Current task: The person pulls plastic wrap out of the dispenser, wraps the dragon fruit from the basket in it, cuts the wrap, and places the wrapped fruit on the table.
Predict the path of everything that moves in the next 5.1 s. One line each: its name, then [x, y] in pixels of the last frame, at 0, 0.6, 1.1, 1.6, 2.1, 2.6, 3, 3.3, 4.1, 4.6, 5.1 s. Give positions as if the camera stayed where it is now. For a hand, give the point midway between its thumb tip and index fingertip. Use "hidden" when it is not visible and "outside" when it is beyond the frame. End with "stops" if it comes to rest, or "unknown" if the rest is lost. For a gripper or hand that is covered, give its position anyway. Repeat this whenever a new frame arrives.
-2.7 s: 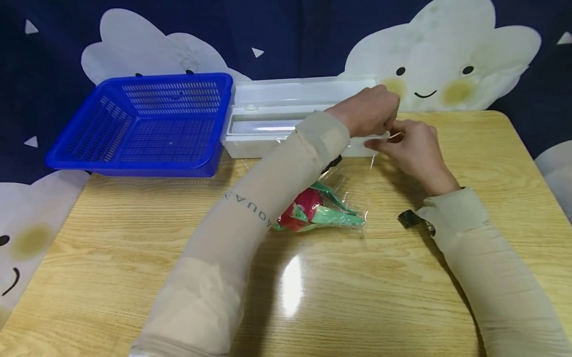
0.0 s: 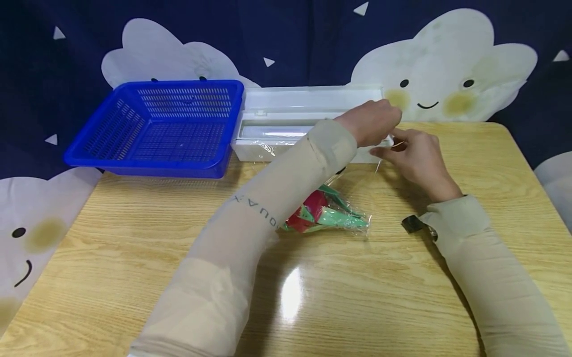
left hand: [389, 130] [377, 128] [373, 130] [369, 132] [366, 133] [362, 134] [361, 133] [361, 131] [350, 131] [340, 133] [330, 134]

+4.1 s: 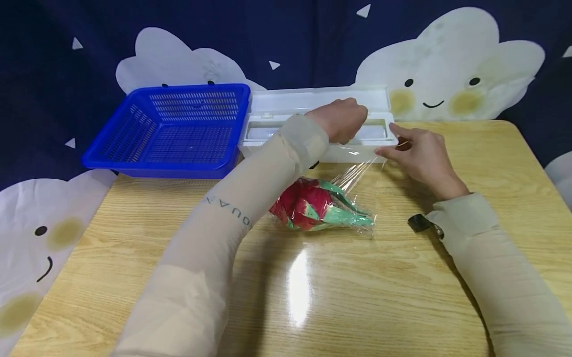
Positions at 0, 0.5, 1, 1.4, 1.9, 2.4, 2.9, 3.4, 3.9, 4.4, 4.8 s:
left hand: [354, 131] [344, 133] [334, 135] [331, 137] [326, 136] [320, 136] [313, 135] [301, 135] [293, 136] [284, 137] [278, 138]

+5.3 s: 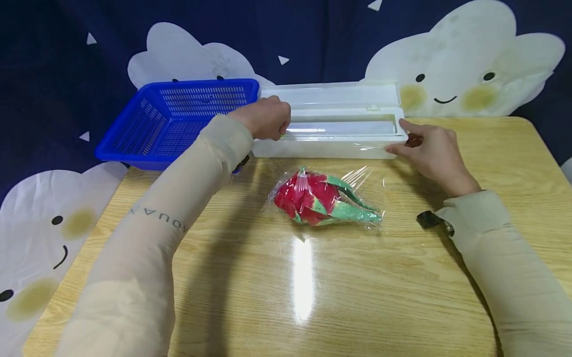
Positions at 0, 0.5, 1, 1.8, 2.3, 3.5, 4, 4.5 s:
left hand: [280, 133] [272, 134] [268, 134] [271, 126] [277, 125] [278, 133] stops

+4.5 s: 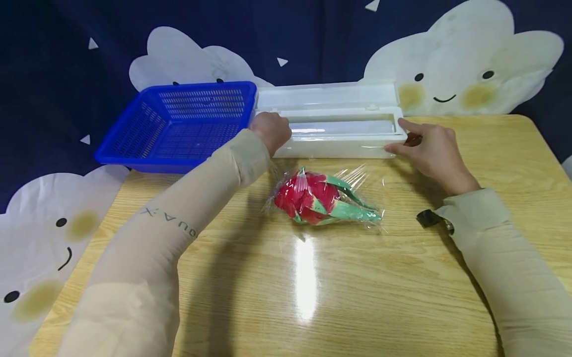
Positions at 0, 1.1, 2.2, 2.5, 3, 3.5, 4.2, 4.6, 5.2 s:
left hand: [277, 138] [275, 143] [284, 157] [281, 157] [271, 154] [271, 153] [281, 159] [282, 156] [282, 152]
right hand: [395, 134] [395, 134] [394, 134] [393, 133] [395, 130] [396, 146] [391, 145] [388, 145] [387, 145]

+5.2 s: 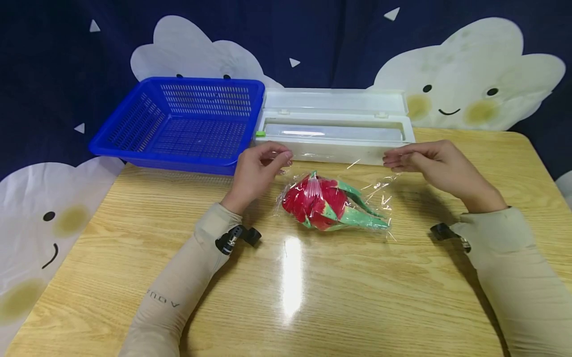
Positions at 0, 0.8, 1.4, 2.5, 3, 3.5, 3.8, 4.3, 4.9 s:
clear plastic wrap sheet: [340, 185] [339, 187] [338, 188] [335, 197] [328, 199] stops
left hand: [293, 155] [290, 152] [294, 160] [315, 197] [323, 196] stops
right hand: [399, 153] [400, 156] [397, 162] [372, 190] [349, 211] [338, 220] [334, 220] [339, 218] [335, 196]

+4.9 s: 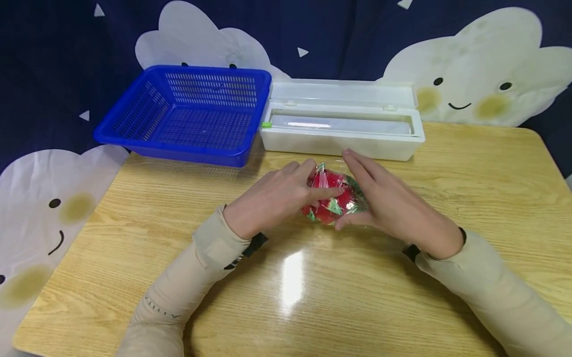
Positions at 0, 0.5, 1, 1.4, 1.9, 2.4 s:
left hand: [328, 191] [326, 191] [329, 184] [323, 177] [319, 182] [321, 184]
right hand: [342, 191] [337, 183] [329, 196] [330, 194] [345, 192] [348, 198]

